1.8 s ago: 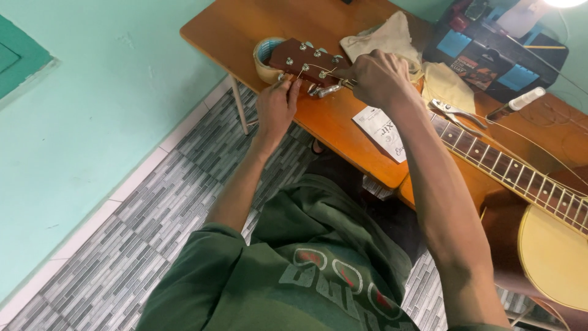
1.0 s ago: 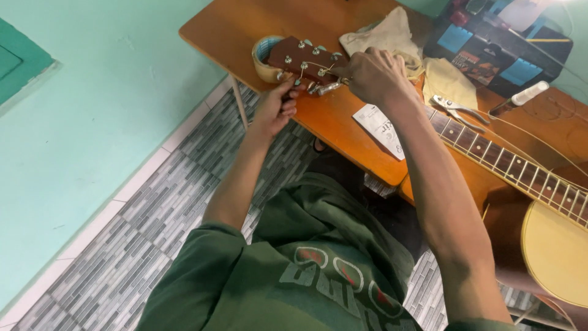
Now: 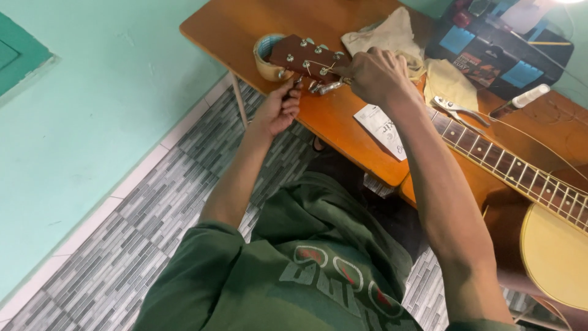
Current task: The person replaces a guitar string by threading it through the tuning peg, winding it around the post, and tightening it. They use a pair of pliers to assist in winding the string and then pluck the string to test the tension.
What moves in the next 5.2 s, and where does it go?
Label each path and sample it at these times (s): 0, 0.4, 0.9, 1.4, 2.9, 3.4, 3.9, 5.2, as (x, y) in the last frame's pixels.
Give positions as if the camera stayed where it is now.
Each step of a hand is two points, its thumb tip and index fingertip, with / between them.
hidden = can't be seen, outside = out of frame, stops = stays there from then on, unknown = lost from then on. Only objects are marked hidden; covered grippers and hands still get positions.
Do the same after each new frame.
left hand: (291, 82)/(300, 89) (298, 80)/(299, 91) (301, 84)/(295, 94) (301, 84)/(298, 91) (312, 57)/(307, 55) (298, 87)/(288, 76) (297, 83)/(289, 84) (307, 81)/(292, 94)
right hand: (357, 73)/(341, 74) (361, 74)/(336, 69) (353, 73)/(346, 78) (344, 74)/(361, 89) (340, 73)/(362, 89) (356, 75)/(347, 78) (356, 74)/(353, 82) (363, 84)/(350, 76)

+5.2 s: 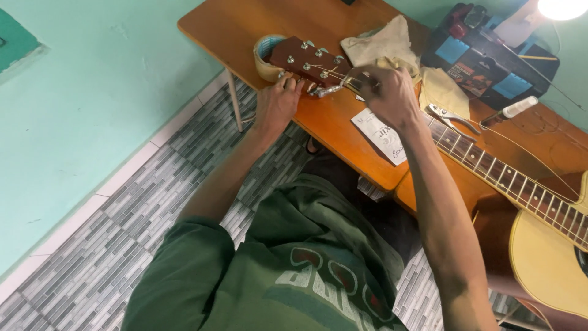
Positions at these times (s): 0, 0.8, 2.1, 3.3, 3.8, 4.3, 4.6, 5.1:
left hand: (307, 82)/(292, 94) (298, 86)/(297, 90) (296, 77)/(303, 95) (302, 81)/(294, 90) (306, 83)/(292, 79) (295, 77)/(299, 91) (318, 79)/(318, 67) (329, 69)/(325, 75)
right hand: (363, 88)/(351, 79) (358, 74)/(375, 101) (354, 80)/(369, 104) (352, 85)/(366, 100) (353, 85)/(368, 100) (357, 77)/(370, 92) (356, 75)/(369, 91) (360, 67)/(373, 91)

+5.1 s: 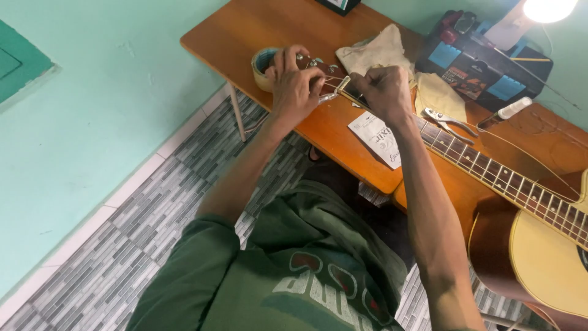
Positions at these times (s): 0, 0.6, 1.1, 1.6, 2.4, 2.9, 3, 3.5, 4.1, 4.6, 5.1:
left hand: (324, 78)/(320, 84) (333, 79)/(330, 81) (315, 74)/(328, 68) (290, 90)/(290, 82) (316, 72)/(315, 78) (315, 74)/(317, 78) (316, 74)/(316, 78) (318, 70)/(317, 77) (303, 99)/(292, 86) (293, 88)/(299, 103) (299, 92)/(288, 95)
right hand: (353, 76)/(367, 98) (354, 75)/(371, 97) (354, 75)/(370, 97) (353, 77)/(365, 94) (349, 76)/(356, 90) (332, 81)/(325, 71) (340, 78)/(327, 68) (347, 82)/(327, 78) (355, 80)/(335, 77) (355, 79)/(334, 78) (357, 82)/(330, 76)

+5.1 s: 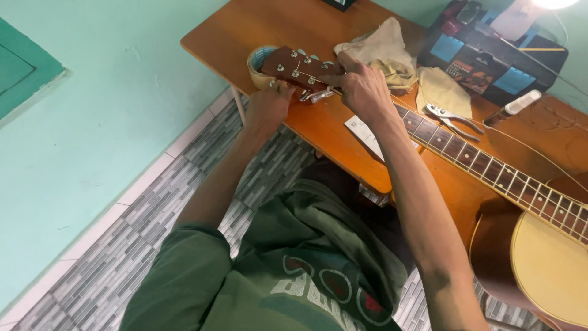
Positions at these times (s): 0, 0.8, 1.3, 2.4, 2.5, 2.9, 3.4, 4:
left hand: (293, 90)/(283, 93) (290, 92)/(282, 93) (292, 88)/(281, 103) (290, 93)/(281, 91) (287, 87)/(286, 91) (287, 87)/(292, 104) (284, 86)/(285, 101) (285, 84)/(291, 106)

